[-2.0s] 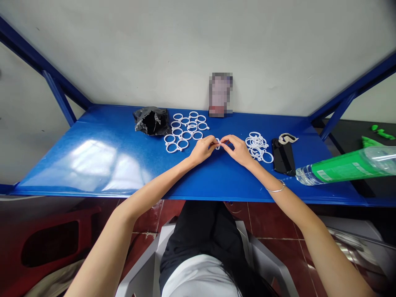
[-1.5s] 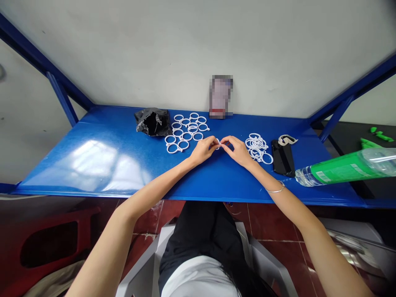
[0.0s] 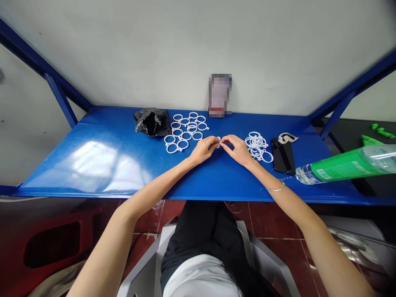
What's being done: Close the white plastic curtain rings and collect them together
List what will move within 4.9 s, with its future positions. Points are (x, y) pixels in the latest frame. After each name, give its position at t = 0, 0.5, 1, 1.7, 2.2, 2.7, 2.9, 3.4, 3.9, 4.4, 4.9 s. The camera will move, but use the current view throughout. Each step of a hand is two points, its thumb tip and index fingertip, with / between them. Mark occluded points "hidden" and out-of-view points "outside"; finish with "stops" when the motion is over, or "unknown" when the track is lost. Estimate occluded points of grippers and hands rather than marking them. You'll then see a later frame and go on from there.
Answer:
left hand: (220, 143)/(220, 143) (219, 143)/(219, 145) (220, 143)/(221, 141) (223, 148)/(223, 137) (224, 148)/(223, 138) (224, 148)/(223, 138) (224, 148)/(223, 138) (224, 149)/(223, 138) (223, 147)/(223, 137) (222, 146)/(222, 135) (221, 145)/(220, 130)

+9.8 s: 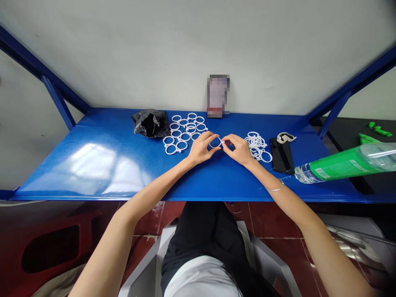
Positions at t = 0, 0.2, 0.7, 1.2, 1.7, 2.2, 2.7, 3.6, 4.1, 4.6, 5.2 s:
white plastic curtain ring: (215, 142) (215, 142) (215, 141) (216, 140) (215, 144) (214, 141) (214, 141) (216, 138) (211, 138) (200, 132) hidden
left hand: (221, 147)/(219, 137) (222, 147)/(219, 137) (222, 147)/(219, 135) (219, 143)/(219, 137) (218, 139)/(215, 149) (220, 141)/(215, 142) (221, 147)/(216, 137) (217, 142)/(217, 137) (212, 141)/(210, 145) (200, 134)/(201, 136) (204, 135)/(205, 136)
right hand: (223, 142)/(221, 143) (223, 142)/(221, 143) (224, 141)/(221, 140) (222, 141)/(220, 140) (222, 141)/(219, 139) (220, 143)/(220, 144) (221, 143)/(219, 142) (222, 143)/(222, 144) (221, 145)/(221, 145) (242, 133)/(242, 132) (253, 127)/(252, 131)

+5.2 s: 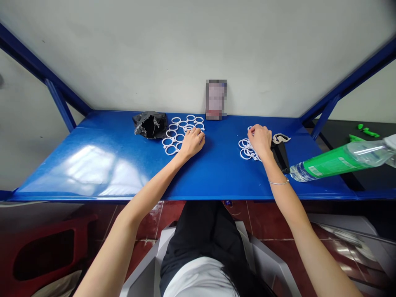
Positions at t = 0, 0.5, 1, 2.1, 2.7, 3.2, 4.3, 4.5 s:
white plastic curtain ring: hidden (239, 146) (238, 147) (212, 138) (210, 140) (212, 141) (214, 140) (215, 139)
left hand: (203, 137)/(204, 138) (205, 138)/(207, 139) (208, 141)/(210, 141) (213, 135)/(212, 140) (212, 134)/(211, 138) (215, 137)/(214, 140) (219, 145)/(216, 133) (219, 147)/(216, 131)
right hand: (250, 128)/(249, 132) (244, 127)/(242, 127) (239, 144)/(236, 141) (238, 135)/(233, 134) (232, 137)/(228, 135) (218, 146)/(217, 142) (221, 142)/(219, 139) (221, 141)/(220, 138)

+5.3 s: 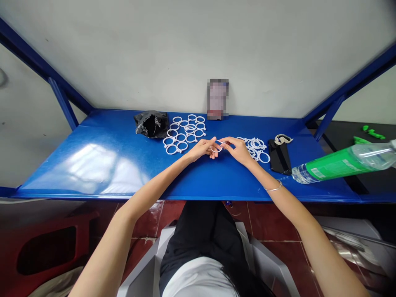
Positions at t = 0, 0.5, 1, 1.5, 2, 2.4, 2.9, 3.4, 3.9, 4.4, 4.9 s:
left hand: (218, 135)/(221, 150) (218, 135)/(219, 143) (222, 149)/(219, 137) (221, 149)/(219, 139) (222, 150)/(219, 140) (222, 150)/(218, 140) (219, 147)/(219, 139) (217, 146)/(220, 139) (222, 150)/(220, 138) stops

